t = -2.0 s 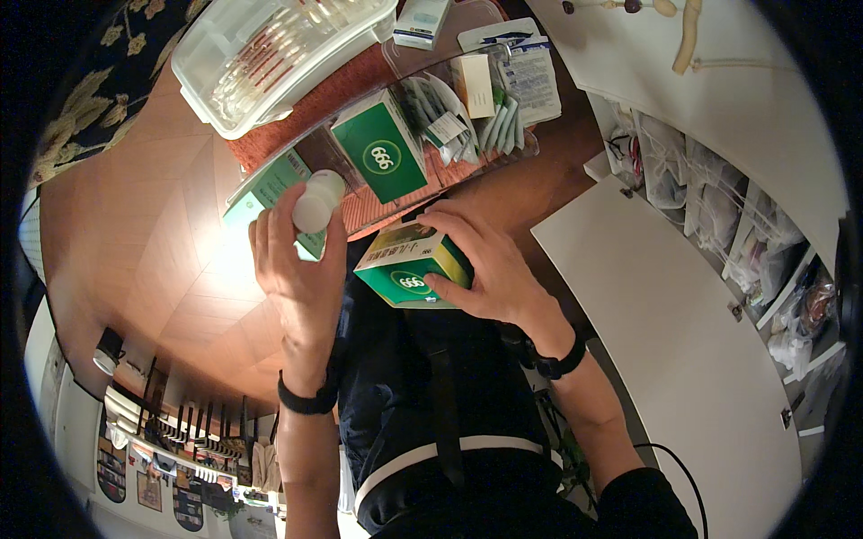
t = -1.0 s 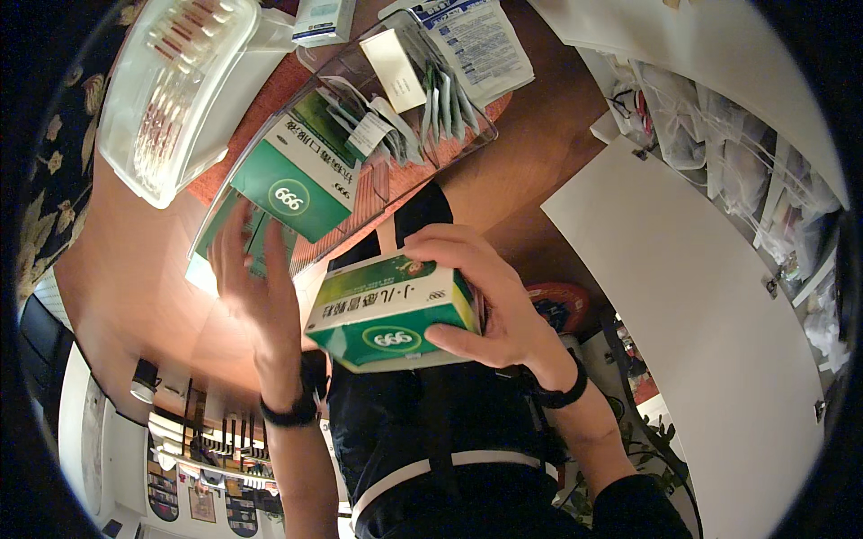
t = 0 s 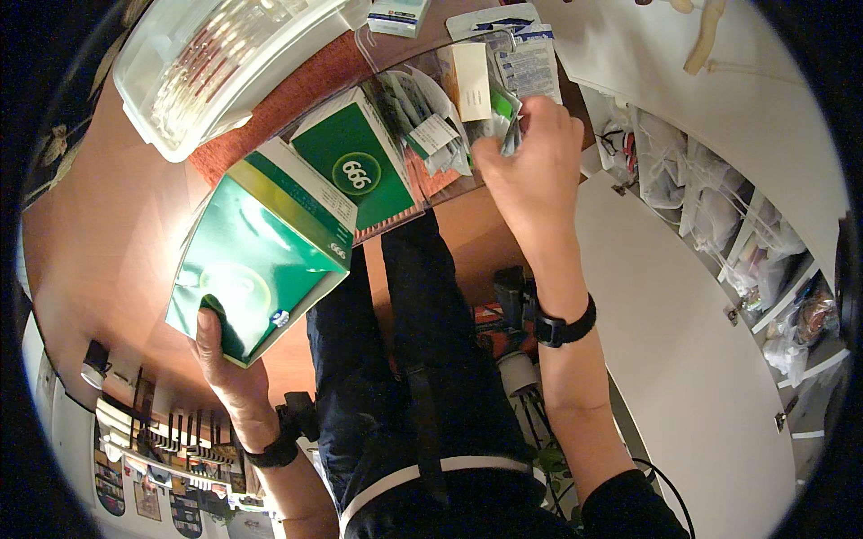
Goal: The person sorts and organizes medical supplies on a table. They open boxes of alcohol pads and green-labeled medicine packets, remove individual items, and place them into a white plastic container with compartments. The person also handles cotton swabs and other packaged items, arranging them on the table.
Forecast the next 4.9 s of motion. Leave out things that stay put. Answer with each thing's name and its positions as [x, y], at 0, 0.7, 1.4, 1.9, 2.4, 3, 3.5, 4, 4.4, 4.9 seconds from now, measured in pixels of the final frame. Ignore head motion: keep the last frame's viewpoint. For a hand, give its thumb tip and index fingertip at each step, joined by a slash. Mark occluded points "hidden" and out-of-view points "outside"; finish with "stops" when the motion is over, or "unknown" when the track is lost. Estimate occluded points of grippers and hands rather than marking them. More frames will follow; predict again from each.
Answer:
large green and white 999 box with cartoon child: [263, 256] [267, 261] [267, 261] [267, 261] [267, 261] [267, 261] [267, 261] [267, 261] [267, 261] [208, 274]
bunch of white and green medicine sachets: [502, 121] [526, 152] [520, 306] [451, 341] [438, 349] [421, 353] [399, 349] [429, 341] [567, 214] [520, 127]
left hand: [192, 314]/[198, 275] [200, 332]/[150, 289] [476, 425]/[303, 245] [421, 372]/[373, 270] [414, 401]/[336, 316] [419, 397]/[389, 349] [402, 400]/[352, 362] [429, 408]/[350, 336] [278, 337]/[180, 299] [247, 341]/[157, 292]
right hand: [490, 129]/[521, 113] [551, 149]/[563, 148] [580, 311]/[588, 285] [556, 360]/[485, 258] [521, 320]/[472, 268] [484, 390]/[465, 281] [410, 400]/[438, 252] [443, 376]/[477, 269] [575, 237]/[621, 166] [521, 144]/[551, 78]

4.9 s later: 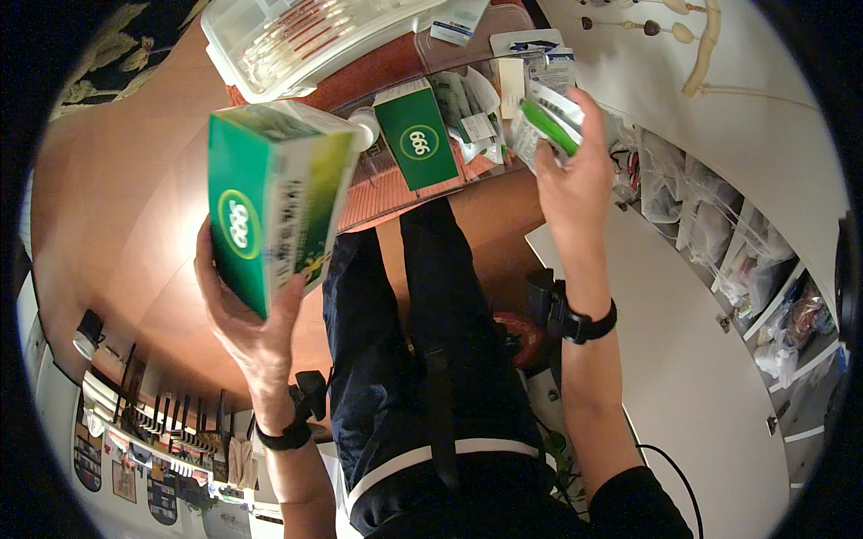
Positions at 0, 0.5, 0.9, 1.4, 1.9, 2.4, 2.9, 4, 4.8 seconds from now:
large green and white 999 box with cartoon child: [276, 202] [265, 220] [290, 218] [285, 196] [295, 185] [301, 179] stops
bunch of white and green medicine sachets: [547, 125] [518, 123] [523, 133] [533, 130] [531, 127] [523, 137] hidden hidden hidden
small white and orange medicine box: [511, 88] [511, 88] [511, 88] [511, 88] [511, 88] [511, 88] [511, 88] [523, 93] [572, 113]
left hand: [297, 272]/[210, 218] [209, 302]/[234, 244] [244, 294]/[253, 215] [290, 264]/[227, 191] [298, 242]/[226, 185] [298, 236]/[229, 180] stops
right hand: [546, 140]/[573, 90] [521, 130]/[530, 97] [533, 137]/[532, 101] [538, 134]/[541, 99] [526, 137]/[545, 107] [543, 152]/[540, 139] [501, 139]/[514, 144] [515, 106]/[545, 102] [606, 124]/[602, 110]

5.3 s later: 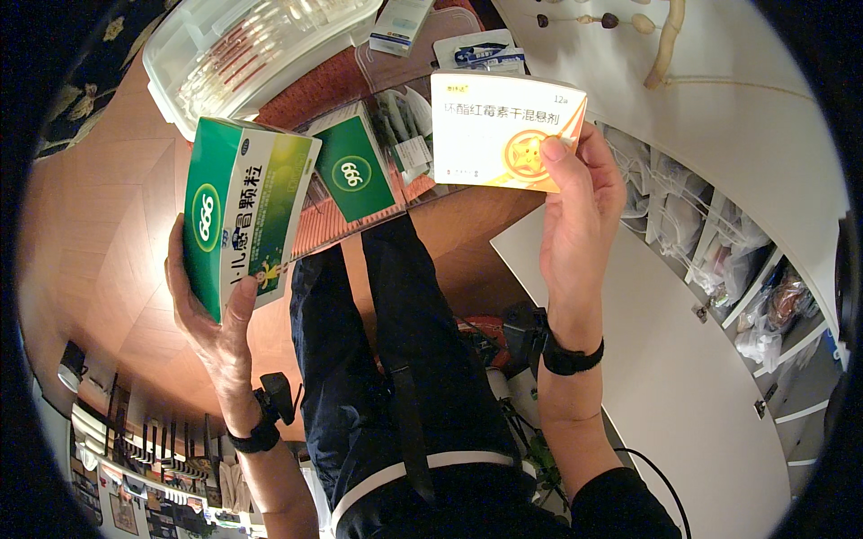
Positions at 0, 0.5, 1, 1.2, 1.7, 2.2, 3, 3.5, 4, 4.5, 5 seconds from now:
large green and white 999 box with cartoon child: [245, 216] [262, 219] [138, 256] [132, 264] [136, 271] [142, 275] [142, 290] [144, 296] [146, 292] stops
small white and orange medicine box: [507, 132] [508, 136] [500, 170] [460, 208] [373, 253] [470, 172] [309, 193] [326, 185] [312, 198] stops
mint green medicine box: hidden hidden [257, 258] [257, 258] [257, 258] [257, 258] [257, 258] [257, 258] [257, 258] [241, 252] [249, 246]
left hand: [251, 274]/[180, 219] [274, 288]/[186, 224] [170, 328]/[122, 290] [167, 333]/[124, 296] [168, 341]/[126, 300] [169, 343]/[126, 300] [169, 353]/[123, 314] [170, 355]/[128, 318] [170, 349]/[131, 315] stops
right hand: [551, 138]/[544, 125] [555, 142]/[542, 128] [549, 169]/[536, 160] [506, 206]/[508, 174] [397, 273]/[426, 225] [512, 173]/[516, 146] [321, 230]/[296, 188] [345, 222]/[317, 185] [255, 287]/[235, 219] [240, 254]/[205, 209] [237, 246]/[211, 201]

